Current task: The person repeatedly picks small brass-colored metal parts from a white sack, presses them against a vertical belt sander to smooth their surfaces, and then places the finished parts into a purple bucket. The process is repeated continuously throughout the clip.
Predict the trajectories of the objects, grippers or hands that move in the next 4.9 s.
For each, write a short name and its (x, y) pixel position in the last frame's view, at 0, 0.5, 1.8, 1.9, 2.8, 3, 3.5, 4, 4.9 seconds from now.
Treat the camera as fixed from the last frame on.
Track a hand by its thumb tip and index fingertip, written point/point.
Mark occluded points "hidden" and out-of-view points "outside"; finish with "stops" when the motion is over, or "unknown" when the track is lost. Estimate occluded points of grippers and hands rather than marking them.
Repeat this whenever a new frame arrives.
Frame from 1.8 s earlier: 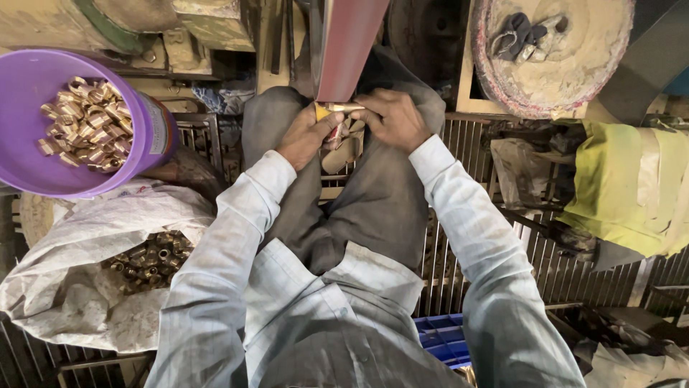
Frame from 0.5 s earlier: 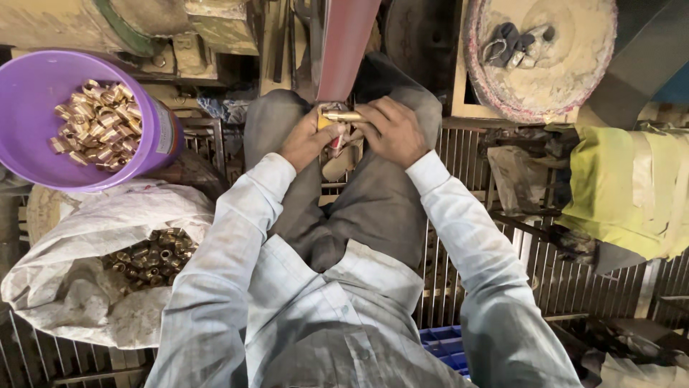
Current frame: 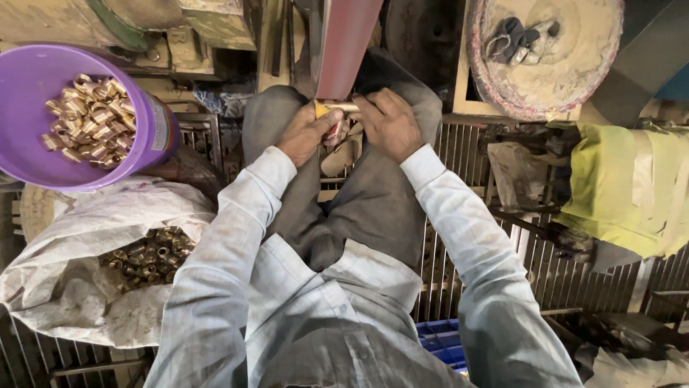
brass holder rod: (351, 108) (351, 105) (354, 136) (353, 122) (361, 108) (359, 134) (331, 217) (293, 230) (324, 232)
small brass fitting: (332, 106) (332, 104) (331, 134) (331, 121) (335, 105) (327, 125) (296, 209) (266, 218) hidden
left hand: (340, 112)/(348, 111) (340, 111)/(347, 109) (338, 148)/(338, 122) (342, 133)/(344, 119) (340, 112)/(345, 110) (334, 138)/(337, 119) (280, 211)/(299, 180) (268, 208)/(279, 212) (163, 234)/(155, 234)
right hand: (353, 114)/(354, 96) (353, 107)/(355, 100) (365, 143)/(364, 128) (361, 131)/(361, 115) (357, 92)/(364, 114) (360, 119)/(360, 142) (327, 229)/(330, 218) (297, 244)/(309, 235) (333, 243)/(323, 242)

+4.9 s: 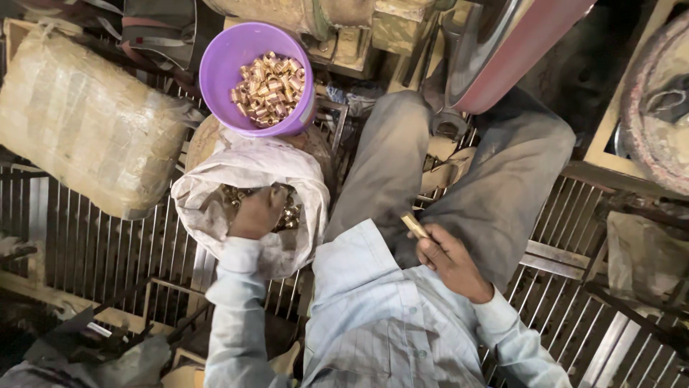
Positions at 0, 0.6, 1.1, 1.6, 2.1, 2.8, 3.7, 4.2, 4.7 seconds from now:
brass holder rod: (416, 227) (407, 233) (397, 240) (416, 230) (429, 226) (427, 222) (462, 230) (471, 201) (483, 133)
small brass fitting: hidden hidden hidden (393, 216) (409, 214) (417, 215) (432, 213) (441, 187) (462, 128)
left hand: (281, 189)/(275, 188) (287, 182)/(274, 186) (305, 223)/(302, 205) (390, 224)/(390, 213) (400, 211)/(406, 200) (417, 195)/(417, 211) (416, 216)/(414, 198) (437, 199)/(449, 183) (463, 134)/(472, 137)
right hand: (421, 240)/(411, 238) (413, 247)/(410, 232) (401, 254)/(404, 234) (417, 245)/(426, 226) (424, 240)/(433, 219) (424, 231)/(430, 218) (449, 236)/(459, 220) (463, 206)/(471, 191) (487, 139)/(488, 123)

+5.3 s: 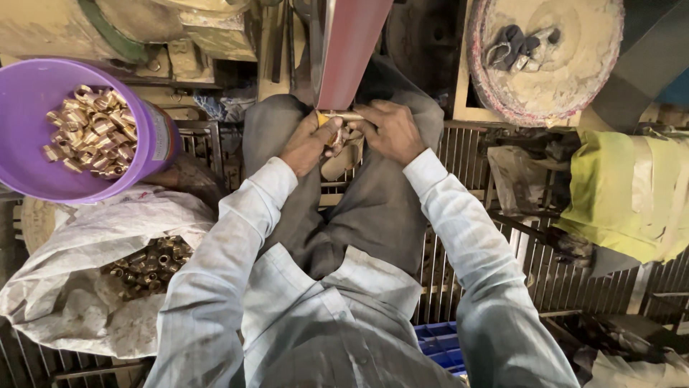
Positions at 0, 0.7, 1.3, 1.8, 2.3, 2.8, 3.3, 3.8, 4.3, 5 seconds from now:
brass holder rod: (353, 116) (357, 117) (354, 148) (361, 130) (356, 118) (349, 117) (356, 134) (364, 189) (356, 124) (352, 119)
small brass fitting: (334, 114) (333, 115) (337, 144) (337, 127) (337, 117) (333, 115) (333, 132) (339, 185) (337, 120) (333, 117)
left hand: (338, 120)/(347, 118) (338, 120)/(343, 120) (344, 157)/(341, 131) (341, 135)/(347, 129) (341, 121)/(348, 121) (338, 119)/(343, 118) (341, 141)/(345, 128) (345, 201)/(342, 165) (343, 128)/(349, 131) (341, 124)/(347, 122)
right hand: (355, 123)/(354, 108) (355, 122)/(349, 110) (365, 147)/(369, 160) (365, 136)/(362, 120) (358, 124)/(359, 110) (356, 118)/(356, 113) (364, 134)/(366, 139) (371, 196)/(375, 180) (361, 131)/(363, 116) (359, 119)/(359, 114)

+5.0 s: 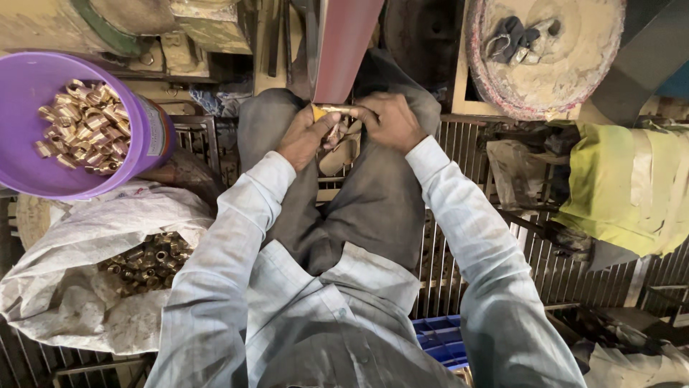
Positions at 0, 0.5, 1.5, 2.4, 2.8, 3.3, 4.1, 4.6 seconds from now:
brass holder rod: (348, 110) (357, 112) (346, 111) (355, 111) (351, 118) (348, 112) (323, 186) (279, 232)
small brass fitting: (328, 108) (329, 109) (328, 110) (329, 109) (326, 114) (328, 111) (304, 179) (260, 220)
left hand: (336, 115)/(342, 113) (337, 115)/(342, 114) (335, 115)/(344, 112) (336, 118)/(344, 117) (337, 125)/(343, 118) (336, 117)/(344, 114) (306, 193)/(317, 166) (256, 200)/(266, 208)
right hand: (354, 109)/(355, 104) (354, 102)/(361, 120) (352, 119)/(352, 103) (353, 97)/(358, 118) (357, 125)/(354, 109) (350, 118)/(352, 102) (342, 191)/(340, 207) (295, 237)/(301, 256)

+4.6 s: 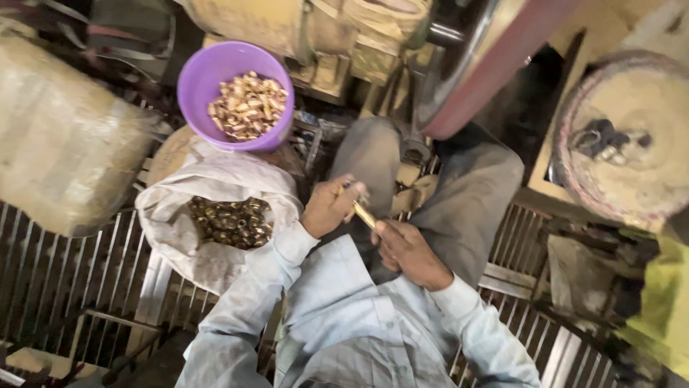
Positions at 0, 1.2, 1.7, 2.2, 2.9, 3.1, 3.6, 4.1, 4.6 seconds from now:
brass holder rod: (367, 217) (384, 234) (382, 240) (372, 240) (409, 231) (413, 232) (404, 236) (403, 238) (434, 242)
small brass fitting: hidden hidden hidden (351, 232) (392, 223) (396, 224) (394, 229) (395, 233) (407, 228)
left hand: (358, 186)/(360, 197) (260, 211)/(251, 203) (257, 216)/(247, 212) (345, 240)/(343, 233) (364, 215)/(367, 209) (366, 202)/(366, 194) (398, 213)/(393, 221) (395, 220)/(398, 217) (398, 234)/(401, 217)
right hand: (380, 224)/(377, 245) (386, 249)/(382, 244) (382, 253)/(386, 241) (379, 252)/(382, 235) (404, 241)/(414, 225) (413, 240)/(422, 224) (399, 248)/(405, 232) (409, 244)/(401, 253) (421, 250)/(428, 233)

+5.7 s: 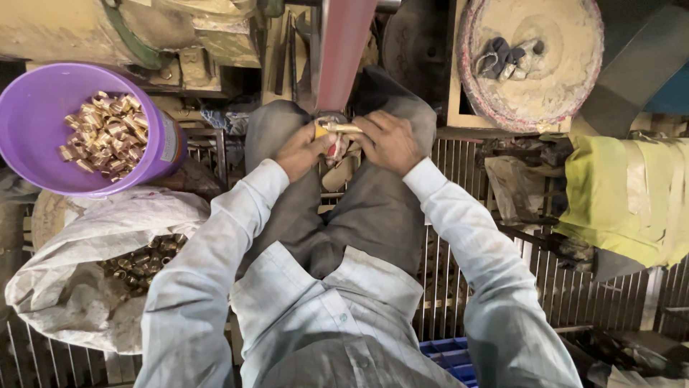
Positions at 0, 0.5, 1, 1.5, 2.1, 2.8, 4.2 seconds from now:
brass holder rod: (351, 128) (345, 116) (348, 115) (339, 117) (360, 163) (365, 219) (354, 117)
small brass fitting: (332, 127) (328, 116) (327, 114) (326, 115) (332, 163) (340, 221) (330, 118)
left hand: (333, 137)/(343, 133) (332, 121)/(342, 120) (331, 120)/(339, 120) (331, 120)/(339, 121) (334, 178)/(338, 154) (331, 221)/(345, 198) (338, 127)/(344, 123)
right hand: (355, 135)/(355, 119) (348, 121)/(347, 112) (346, 119)/(344, 112) (343, 119)/(353, 126) (360, 170)/(356, 156) (364, 228)/(373, 204) (350, 120)/(350, 112)

